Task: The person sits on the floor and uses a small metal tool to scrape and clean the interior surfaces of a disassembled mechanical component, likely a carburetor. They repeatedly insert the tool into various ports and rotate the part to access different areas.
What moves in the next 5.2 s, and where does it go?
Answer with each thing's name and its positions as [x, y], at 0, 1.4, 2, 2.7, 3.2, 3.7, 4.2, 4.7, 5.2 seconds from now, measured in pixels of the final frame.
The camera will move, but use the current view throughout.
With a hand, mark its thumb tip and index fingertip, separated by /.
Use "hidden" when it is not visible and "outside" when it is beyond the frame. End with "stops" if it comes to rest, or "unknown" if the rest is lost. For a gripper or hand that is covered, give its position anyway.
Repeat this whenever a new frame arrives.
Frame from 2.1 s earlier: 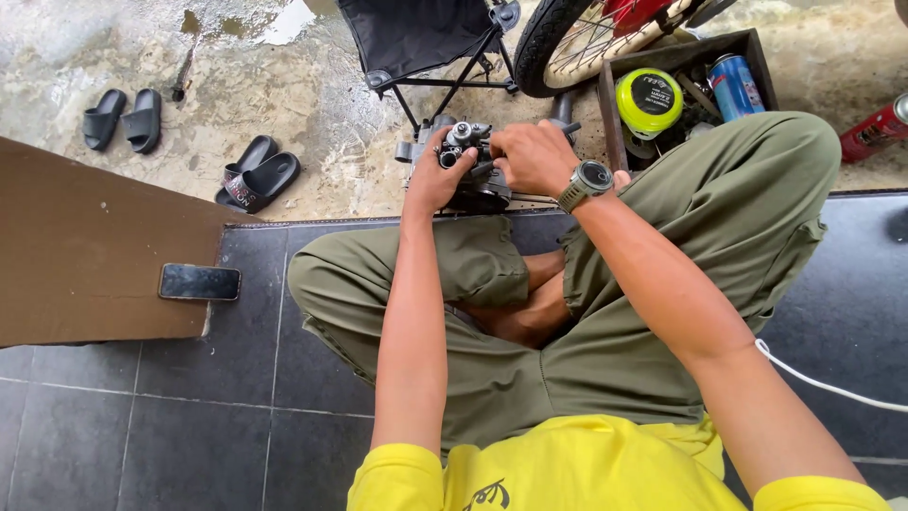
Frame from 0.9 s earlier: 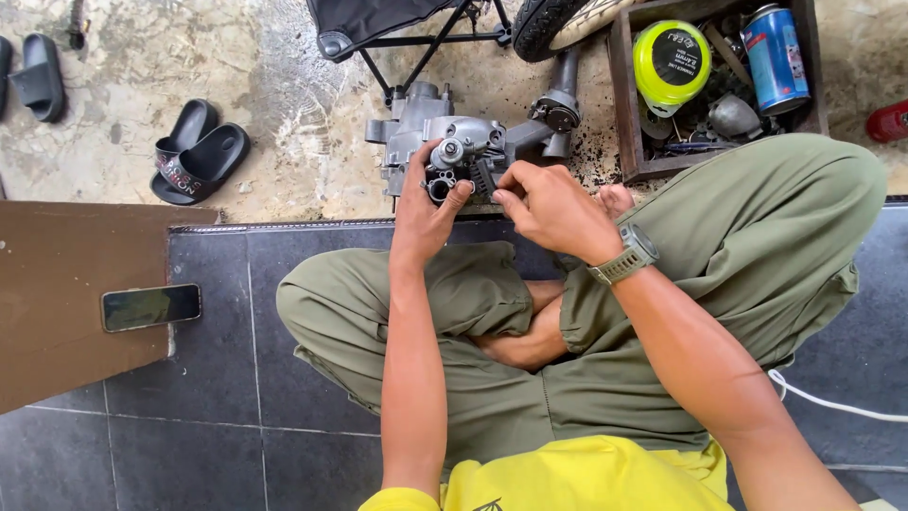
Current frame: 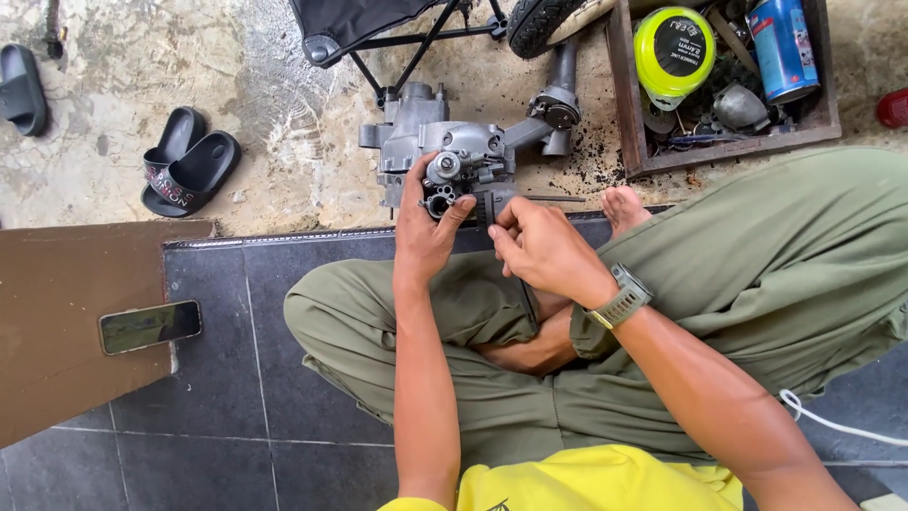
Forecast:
small black-handled wire brush: [514, 258] [542, 183] [535, 183] [534, 185] [545, 178] [553, 177] [566, 171] [560, 178] [553, 178]
left hand: [471, 193]/[431, 147] [477, 197]/[438, 154] [476, 198]/[439, 157] [477, 199]/[445, 154] [476, 198]/[445, 154] [477, 197]/[444, 154] [474, 203]/[439, 155] [457, 199]/[429, 153] [473, 192]/[417, 165]
right hand: [493, 230]/[495, 235] [517, 192]/[511, 191] [513, 197]/[510, 190] [507, 197]/[511, 197] [516, 199]/[513, 195] [522, 200]/[524, 192] [537, 185]/[537, 179] [529, 191]/[529, 187] [523, 186]/[520, 180]

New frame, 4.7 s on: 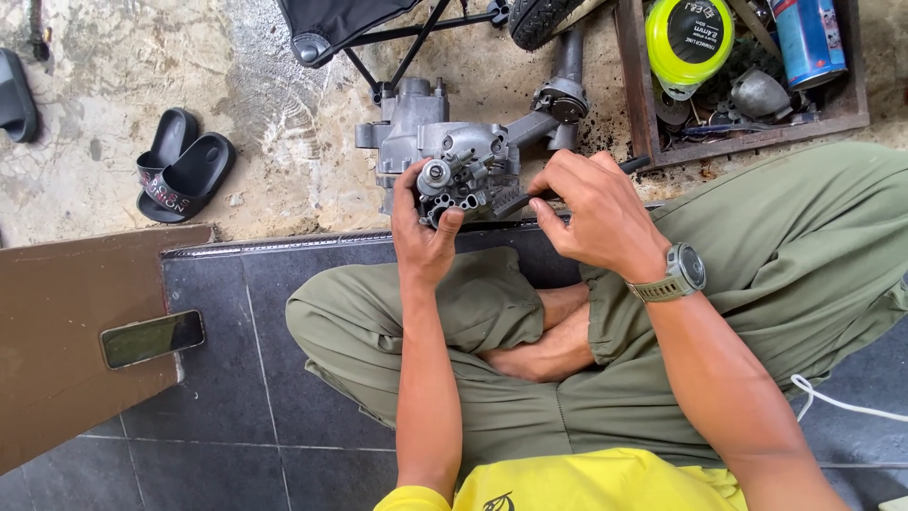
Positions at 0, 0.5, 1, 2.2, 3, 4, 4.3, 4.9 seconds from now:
small black-handled wire brush: [567, 185] [559, 184] [562, 195] [561, 173] [541, 190] [544, 190] [524, 230] [489, 292]
left hand: [457, 212]/[426, 160] [474, 202]/[413, 172] [485, 205]/[439, 159] [483, 216]/[441, 157] [458, 212]/[438, 163] [450, 216]/[435, 169] [454, 204]/[440, 163] [448, 199]/[436, 156]
right hand: [534, 199]/[534, 195] [527, 194]/[524, 187] [527, 205]/[522, 199] [528, 190]/[526, 180] [512, 208]/[509, 201] [519, 210]/[514, 199] [510, 241]/[511, 226] [465, 307]/[478, 308]

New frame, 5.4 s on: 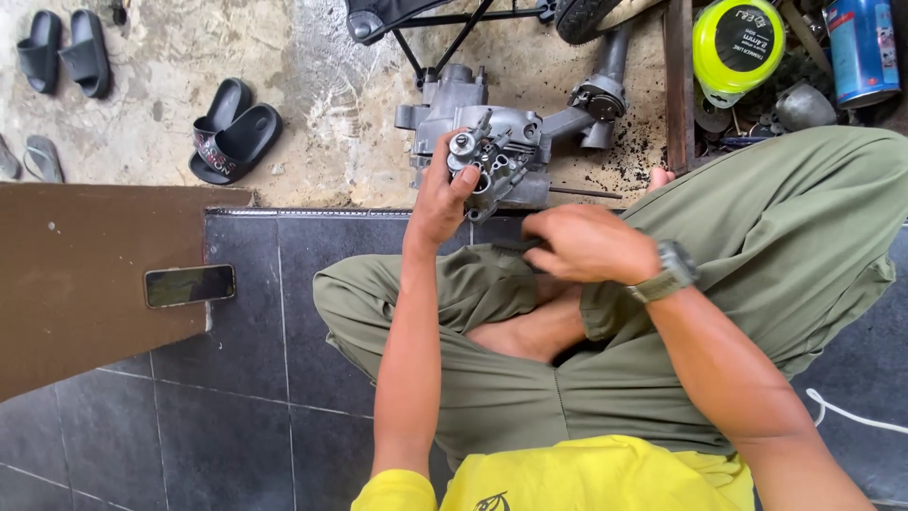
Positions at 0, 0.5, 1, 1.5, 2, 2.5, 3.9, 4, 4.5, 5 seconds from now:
small black-handled wire brush: [553, 243] [582, 159] [575, 180] [585, 177] [580, 161] [566, 171] [569, 165] [567, 166] [568, 157] [559, 146]
left hand: [480, 171]/[473, 132] [468, 167]/[471, 122] [467, 165]/[482, 128] [457, 171]/[470, 144] [463, 147]/[446, 114] [459, 140]/[443, 111] [469, 154]/[482, 118] [467, 152]/[481, 116] [473, 153]/[482, 128] [453, 125]/[487, 120]
right hand: [534, 249]/[529, 241] [561, 169]/[559, 146] [528, 197]/[538, 194] [533, 183]/[545, 189] [534, 171]/[548, 175] [523, 184]/[537, 181] [524, 178]/[532, 184] [527, 176]/[534, 181] [527, 169]/[537, 174] [514, 157]/[524, 166]

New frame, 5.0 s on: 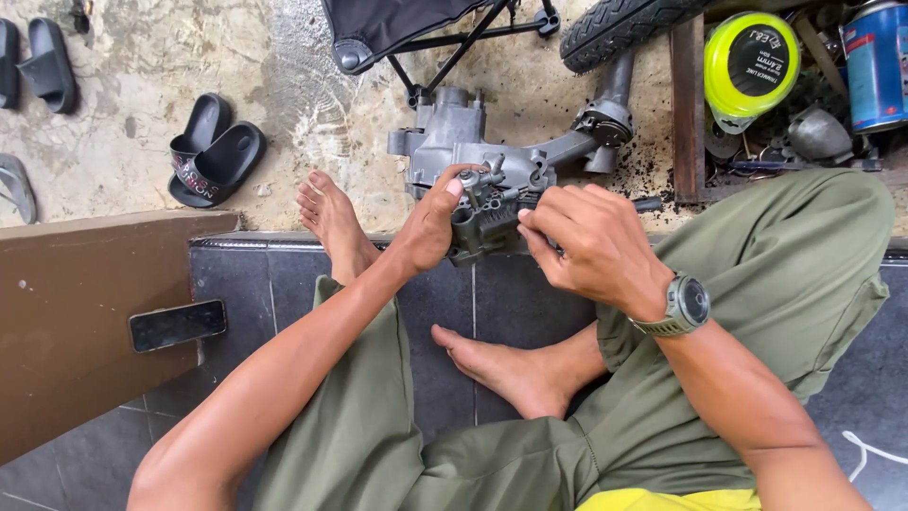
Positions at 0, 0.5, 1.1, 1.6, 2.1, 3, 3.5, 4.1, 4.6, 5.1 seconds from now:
small black-handled wire brush: [570, 213] [557, 190] [550, 189] [547, 195] [550, 201] [554, 200] [564, 193] [567, 184] [567, 173] [602, 150]
left hand: [454, 184]/[489, 168] [446, 173]/[489, 162] [445, 173]/[482, 164] [445, 168]/[484, 161] [447, 163]/[483, 155] [452, 164]/[480, 172] [454, 160]/[481, 169] [460, 168]/[480, 156] [457, 171]/[471, 163] [472, 182]/[471, 168]
right hand: [522, 224]/[533, 232] [506, 218]/[519, 222] [507, 213]/[506, 208] [504, 215]/[504, 211] [508, 226]/[512, 228] [505, 229]/[514, 228] [513, 214]/[520, 214] [521, 206]/[526, 205] [526, 198]/[530, 195] [562, 170]/[564, 164]

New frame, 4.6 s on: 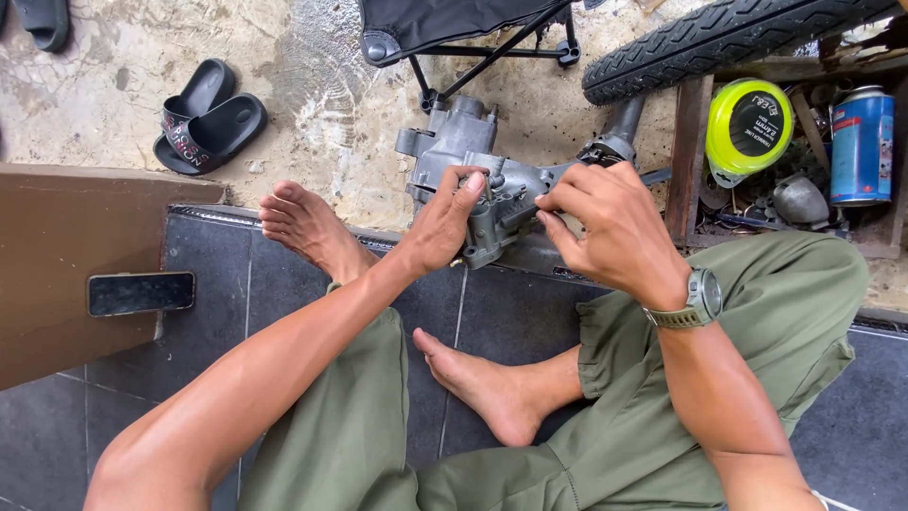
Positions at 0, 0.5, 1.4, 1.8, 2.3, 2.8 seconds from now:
small black-handled wire brush: [585, 196] [621, 179] [615, 182] [614, 185] [577, 203] [568, 202]
left hand: [475, 177]/[485, 172] [488, 191]/[484, 177] stops
right hand: [541, 214]/[544, 212] [579, 192]/[582, 187] [573, 190]/[573, 183] [571, 197]/[571, 191] [539, 226]/[540, 223] [532, 230]/[530, 226]

